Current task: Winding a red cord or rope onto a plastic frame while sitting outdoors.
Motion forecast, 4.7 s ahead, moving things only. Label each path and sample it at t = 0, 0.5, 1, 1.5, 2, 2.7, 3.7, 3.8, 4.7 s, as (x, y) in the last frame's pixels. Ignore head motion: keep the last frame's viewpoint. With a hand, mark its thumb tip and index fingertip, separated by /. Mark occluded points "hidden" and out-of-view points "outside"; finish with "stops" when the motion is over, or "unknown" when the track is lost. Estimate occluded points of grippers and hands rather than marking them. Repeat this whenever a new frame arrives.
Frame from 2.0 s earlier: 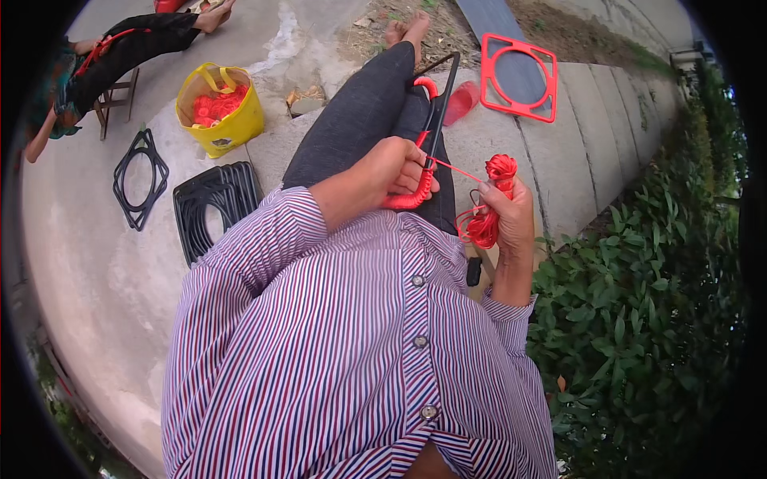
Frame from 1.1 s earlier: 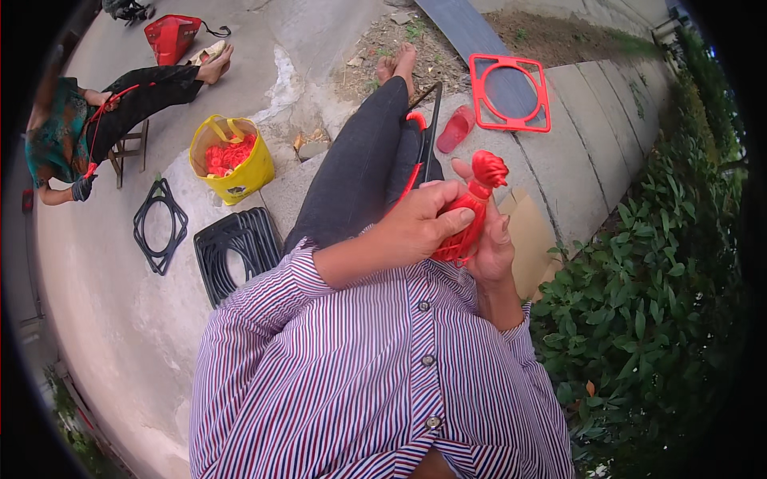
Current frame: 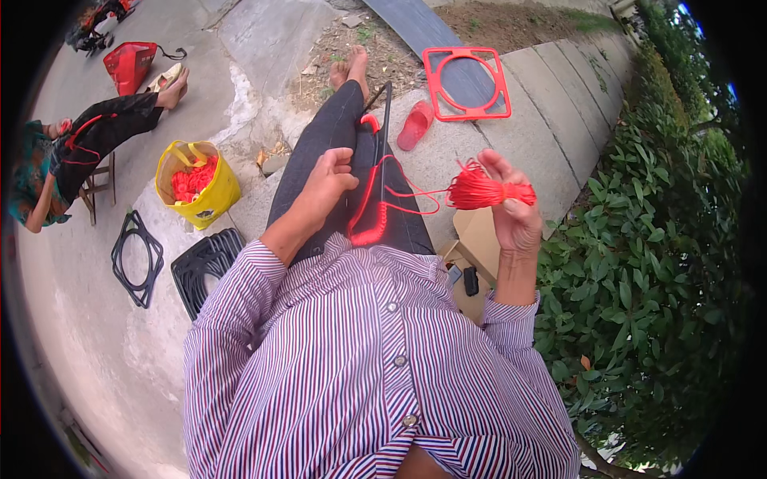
bundle of red cord: (489, 190) (477, 204) (456, 247) (431, 202) (391, 192) (425, 209) (406, 189) (363, 165) (563, 234)
black plastic frame partly wrapped in red cord: (374, 168) (382, 168) (385, 171) (374, 167) (374, 167) (379, 164) (368, 147) (368, 147) (382, 168)
left hand: (353, 179)/(351, 153) (381, 205)/(391, 180) (385, 202)/(391, 180) (359, 163)/(359, 169) (382, 174)/(377, 177) (380, 188)/(378, 194) (414, 193)/(423, 172) (364, 144)/(369, 114) (379, 201)/(384, 177)
right hand: (508, 204)/(508, 190) (466, 195)/(468, 188) (436, 268)/(445, 248) (434, 213)/(428, 195) (383, 216)/(391, 177) (416, 186)/(411, 180) (451, 198)/(405, 167) (450, 194)/(408, 173) (594, 219)/(584, 207)

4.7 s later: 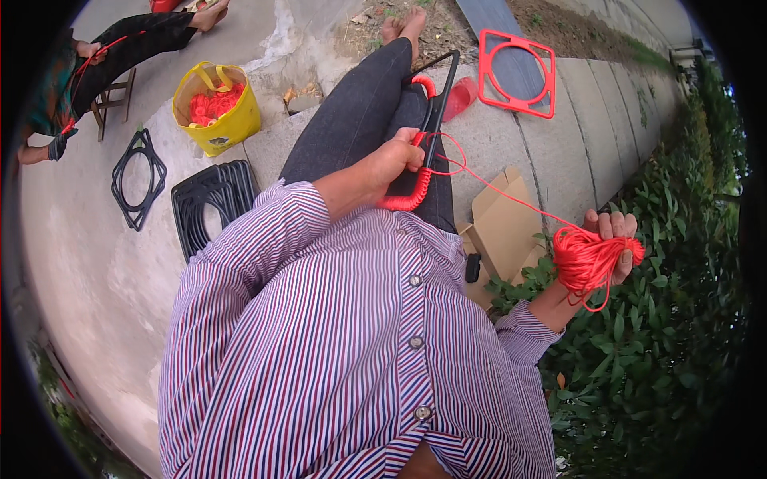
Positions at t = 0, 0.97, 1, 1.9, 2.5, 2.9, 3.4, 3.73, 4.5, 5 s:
bundle of red cord: (593, 254) (537, 241) (541, 249) (403, 176) (404, 168) (421, 157) (574, 205) (477, 185) (457, 148) (395, 168)
black plastic frame partly wrapped in red cord: (429, 132) (427, 126) (427, 126) (427, 126) (427, 126) (427, 126) (426, 127) (427, 129) (417, 181) (429, 128)
left hand: (419, 165)/(428, 142) (447, 161)/(450, 118) (454, 158)/(457, 120) (390, 147)/(380, 146) (379, 178)/(372, 168) (415, 151)/(405, 142) (413, 133)/(413, 128) (422, 144)/(423, 150) (452, 122)/(465, 115) (391, 171)/(398, 151)
right hand: (626, 250)/(619, 235) (563, 261)/(550, 222) (577, 279)/(563, 233) (436, 172)/(434, 146) (432, 169)/(433, 142) (423, 169)/(425, 133) (593, 189)/(582, 165) (464, 167)/(462, 164) (482, 181)/(432, 181) (423, 177)/(416, 161)

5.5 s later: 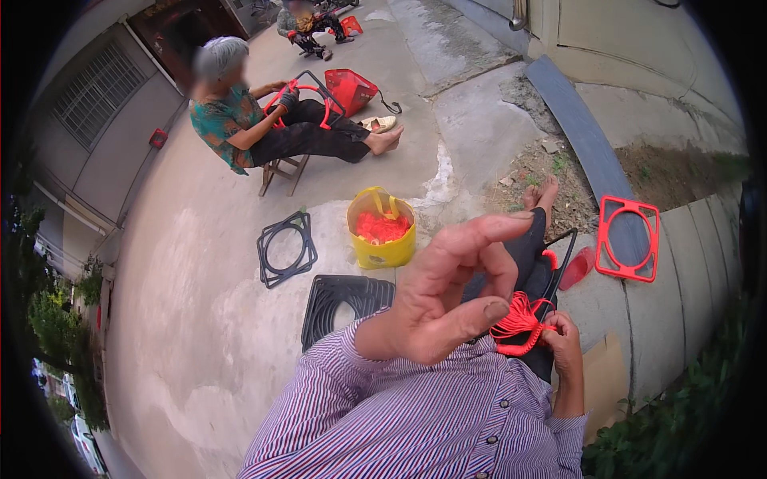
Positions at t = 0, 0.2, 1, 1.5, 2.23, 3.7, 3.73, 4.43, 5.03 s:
bundle of red cord: (515, 316) (515, 316) (515, 316) (515, 316) (540, 322) (651, 363) (667, 358) (530, 312) (624, 352)
left hand: (499, 318)/(519, 223) (446, 440)/(199, 423) (459, 423)/(200, 393) (462, 380)/(354, 339) (522, 295)/(542, 244) (548, 363)/(574, 331) (550, 358)/(573, 331) (526, 286)/(515, 292) (536, 310)/(536, 307)
right hand: (542, 333)/(545, 332) (548, 333)/(545, 335) (548, 331)/(547, 329) (549, 330)/(546, 324) (586, 328)/(581, 328) (710, 345)/(703, 347) (718, 346)/(711, 349) (533, 325)/(540, 311) (684, 349)/(675, 339)

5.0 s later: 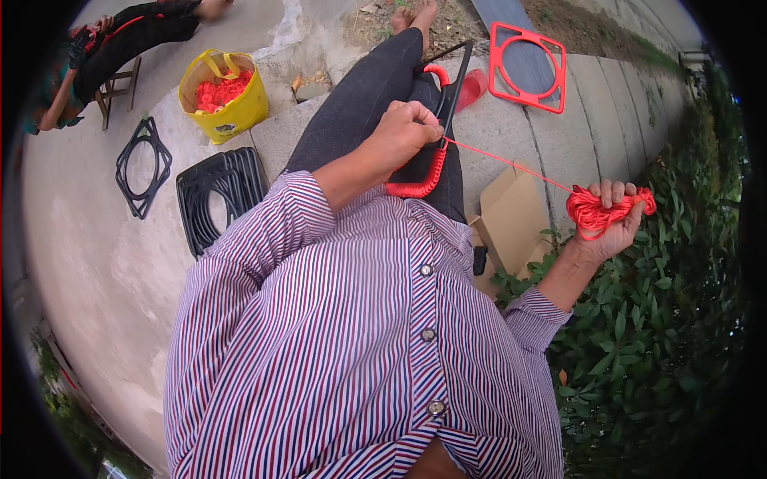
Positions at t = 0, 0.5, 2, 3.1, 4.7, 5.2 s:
bundle of red cord: (605, 206) (486, 179) (245, 7) (584, 235) (432, 203) (432, 203)
left hand: (432, 135)/(431, 131) (434, 145)/(437, 138) outside (431, 157)/(439, 141) outside/(411, 3) outside
right hand: (634, 201)/(623, 187) (474, 163)/(478, 173) (509, 162)/(489, 133) (608, 232)/(604, 219) unknown

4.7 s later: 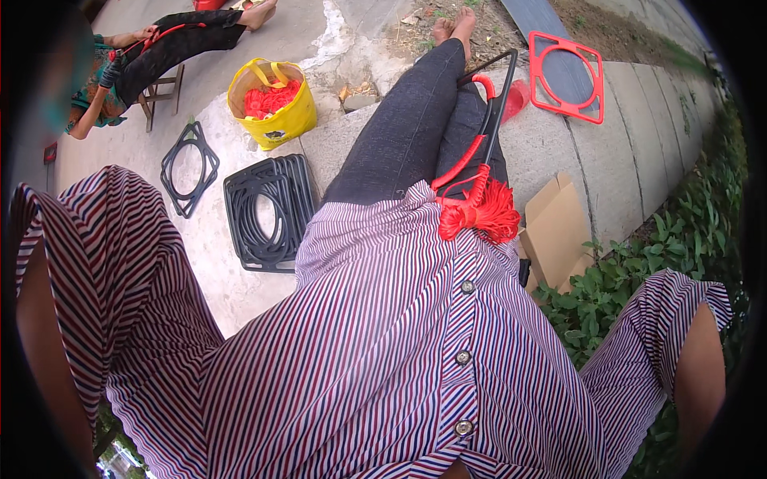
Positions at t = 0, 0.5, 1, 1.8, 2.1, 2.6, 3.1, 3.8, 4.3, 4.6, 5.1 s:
bundle of red cord: (479, 213) (479, 213) (479, 213) (478, 223) (475, 225) (474, 221) (489, 232) (706, 274) (667, 239) (475, 192) (559, 189)
left hand: (441, 17)/(450, 22) (439, 16)/(450, 9) outside (395, 201)/(383, 202) (394, 204)/(383, 202) (380, 186)/(371, 187) (433, 176)/(431, 168) (485, 217)/(493, 189) (480, 142)/(482, 140) (461, 168)/(447, 172) (493, 145)/(488, 155)

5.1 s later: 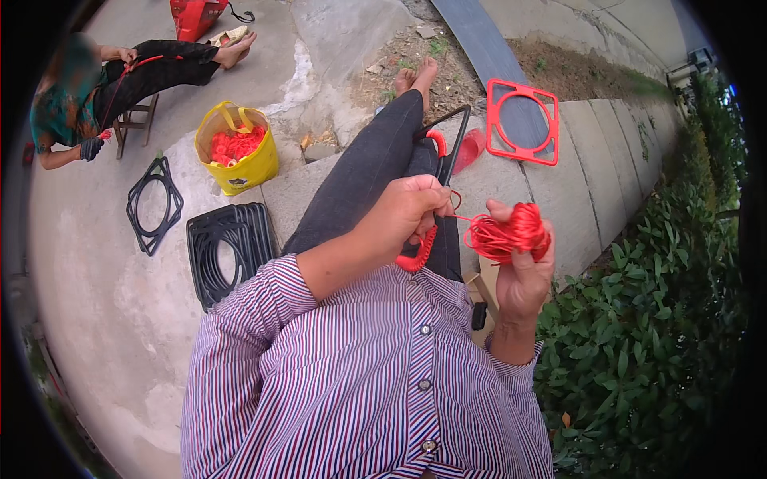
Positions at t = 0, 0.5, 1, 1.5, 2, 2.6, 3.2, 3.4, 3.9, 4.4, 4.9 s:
bundle of red cord: (509, 235) (503, 238) (488, 271) (468, 262) (386, 226) (600, 288) (515, 258) (508, 283) (455, 247) (457, 233) (516, 241)
left hand: (445, 194)/(440, 204) (427, 208)/(424, 184) (433, 212)/(436, 206) (458, 255)/(461, 231) (387, 227)/(398, 219) (431, 219)/(438, 207) (430, 222)/(437, 212) (433, 222)/(439, 212) (410, 193)/(398, 204) (451, 198)/(444, 217) (423, 202)/(422, 189)
right hand: (516, 249)/(514, 226) (511, 222)/(497, 208) (481, 266)/(483, 269) (494, 248)/(457, 247) (433, 232)/(434, 220) (620, 283)/(619, 269) (492, 261)/(497, 248) (481, 291)/(489, 277) (462, 251)/(459, 234) (449, 242)/(471, 200) (525, 223)/(511, 220)

